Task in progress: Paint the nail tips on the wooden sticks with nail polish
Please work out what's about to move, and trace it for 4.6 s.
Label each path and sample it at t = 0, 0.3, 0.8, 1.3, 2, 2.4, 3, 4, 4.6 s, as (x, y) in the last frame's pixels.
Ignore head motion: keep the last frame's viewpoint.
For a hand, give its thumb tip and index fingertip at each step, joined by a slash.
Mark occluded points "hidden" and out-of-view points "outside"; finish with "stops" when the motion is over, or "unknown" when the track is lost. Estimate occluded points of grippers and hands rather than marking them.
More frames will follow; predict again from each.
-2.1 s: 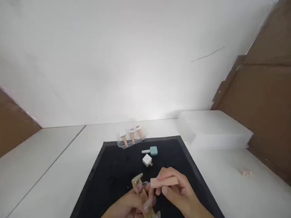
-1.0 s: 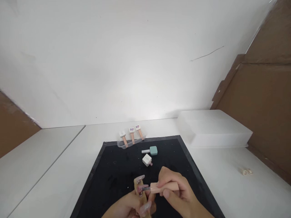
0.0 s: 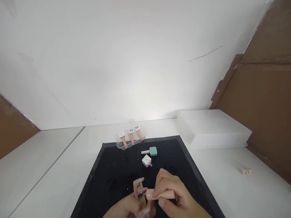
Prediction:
pink-handled nail polish brush: (160, 194) (163, 190) (164, 189) (163, 189) (163, 187) (161, 191) (162, 192) (159, 195) (163, 184)
right hand: (158, 197)/(153, 199) (161, 191)/(158, 197) (165, 191)/(160, 196) (162, 190)/(159, 197) (161, 186)/(159, 192) (159, 192)/(156, 198) (163, 193)/(158, 201) (161, 197)/(154, 202) (161, 192)/(159, 182)

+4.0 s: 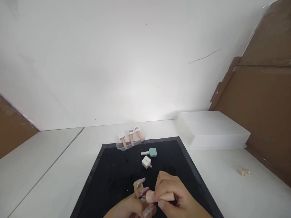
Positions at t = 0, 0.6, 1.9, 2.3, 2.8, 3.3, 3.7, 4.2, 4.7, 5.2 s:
pink-handled nail polish brush: (159, 197) (163, 186) (156, 187) (157, 189) (157, 189) (157, 190) (158, 192) (158, 189) (157, 189) (159, 190)
left hand: outside/(144, 211) outside/(142, 214) (144, 212)/(142, 208) (142, 217)/(144, 208) (146, 216)/(145, 210) outside/(145, 212) outside/(147, 214) (142, 214)/(144, 207) (145, 217)/(146, 208) (144, 213)/(144, 207)
right hand: (161, 198)/(154, 203) (161, 194)/(159, 184) (152, 186)/(157, 191) (152, 185)/(157, 194) (152, 181)/(161, 196) (152, 177)/(159, 199) (153, 174)/(159, 201) (156, 191)/(154, 187) (156, 190)/(153, 190) (157, 190)/(157, 192)

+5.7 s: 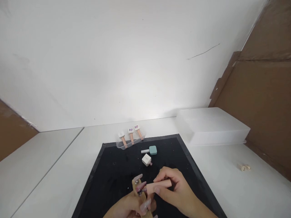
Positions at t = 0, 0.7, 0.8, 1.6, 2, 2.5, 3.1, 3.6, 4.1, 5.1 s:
wooden holder with nail tips: (144, 202) (142, 205) (142, 205) (144, 203) (145, 191) (144, 187) (145, 192) (146, 190) (146, 192) (147, 194)
pink-handled nail polish brush: (158, 186) (161, 178) (162, 177) (166, 169) (170, 167) (167, 181) (165, 174) (163, 179) (166, 178) (167, 175)
left hand: (146, 214)/(146, 205) (144, 217)/(143, 207) (145, 217)/(143, 208) (151, 211)/(146, 204) (152, 188)/(147, 190) (153, 185)/(148, 187) (154, 193)/(148, 190) (155, 186)/(148, 190) (156, 190)/(149, 191) (157, 195)/(149, 193)
right hand: (156, 187)/(156, 187) (159, 177)/(164, 181) (159, 176)/(165, 180) (162, 168)/(167, 171) (168, 161)/(168, 170) (162, 177)/(168, 193) (163, 170)/(163, 179) (157, 176)/(164, 189) (161, 171)/(168, 187) (163, 171)/(166, 184)

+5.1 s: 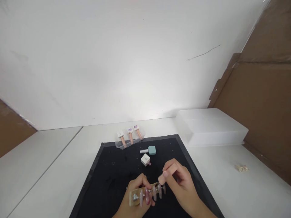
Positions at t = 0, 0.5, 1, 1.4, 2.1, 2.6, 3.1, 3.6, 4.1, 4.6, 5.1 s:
wooden holder with nail tips: (147, 193) (146, 192) (138, 186) (132, 181) (137, 187) (135, 184) (137, 190) (136, 191) (137, 192) (137, 193) (139, 191)
pink-handled nail polish brush: (167, 174) (167, 171) (166, 167) (166, 167) (163, 173) (165, 167) (164, 173) (162, 174) (162, 173) (164, 168) (164, 178)
left hand: (157, 194)/(149, 192) (155, 191)/(146, 191) (143, 188)/(139, 183) (138, 182)/(142, 177) (152, 186)/(148, 186) (149, 180)/(146, 184) (153, 187)/(148, 185) (154, 183)/(149, 184) (155, 184)/(149, 186) (155, 187)/(150, 188) (156, 185)/(151, 188)
right hand: (163, 170)/(166, 183) (164, 168)/(163, 178) (166, 167)/(160, 172) (166, 166)/(161, 172) (165, 174)/(162, 172) (164, 172)/(162, 172) (159, 170)/(165, 185) (156, 174)/(162, 186) (158, 171)/(163, 183) (161, 166)/(162, 176) (158, 178)/(165, 191)

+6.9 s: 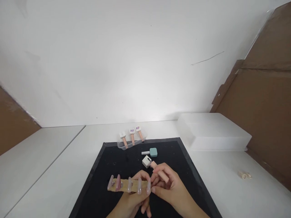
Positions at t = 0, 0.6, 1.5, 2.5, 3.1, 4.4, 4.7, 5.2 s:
wooden holder with nail tips: (130, 186) (132, 194) (134, 194) (134, 190) (137, 197) stops
pink-handled nail polish brush: (159, 171) (170, 178) (167, 177) (167, 174) (164, 175) (165, 174) (166, 172) (163, 177)
left hand: (153, 185)/(150, 184) (153, 197)/(153, 189) (158, 192)/(153, 190) (155, 179)/(152, 182) (157, 188)/(155, 186) (157, 189)/(155, 187) (156, 190)/(156, 188) (158, 191)/(158, 190)
right hand: (151, 189)/(155, 176) (171, 175)/(168, 188) (166, 174)/(163, 185) (165, 168)/(163, 184) (162, 170)/(162, 184) (160, 172)/(163, 184) (162, 170)/(161, 179) (159, 174)/(163, 189)

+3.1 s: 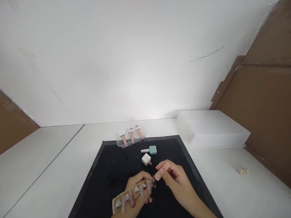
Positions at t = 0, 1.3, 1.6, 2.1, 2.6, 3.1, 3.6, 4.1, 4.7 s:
wooden holder with nail tips: (134, 194) (136, 196) (135, 196) (136, 195) (136, 197) (130, 182) stops
pink-handled nail polish brush: (161, 171) (162, 171) (163, 169) (161, 174) (162, 168) (166, 166) (164, 174) stops
left hand: (155, 185)/(152, 183) (155, 186)/(153, 184) (154, 187)/(153, 185) (155, 188)/(156, 187) (157, 193)/(153, 188) (152, 181)/(150, 183) (152, 184)/(150, 183) stops
right hand: (159, 167)/(159, 181) (157, 169)/(160, 181) (160, 167)/(159, 175) (156, 171)/(160, 186) (159, 165)/(160, 177) (162, 165)/(160, 170) (160, 176)/(161, 174) (157, 178)/(162, 180) (156, 178)/(162, 179)

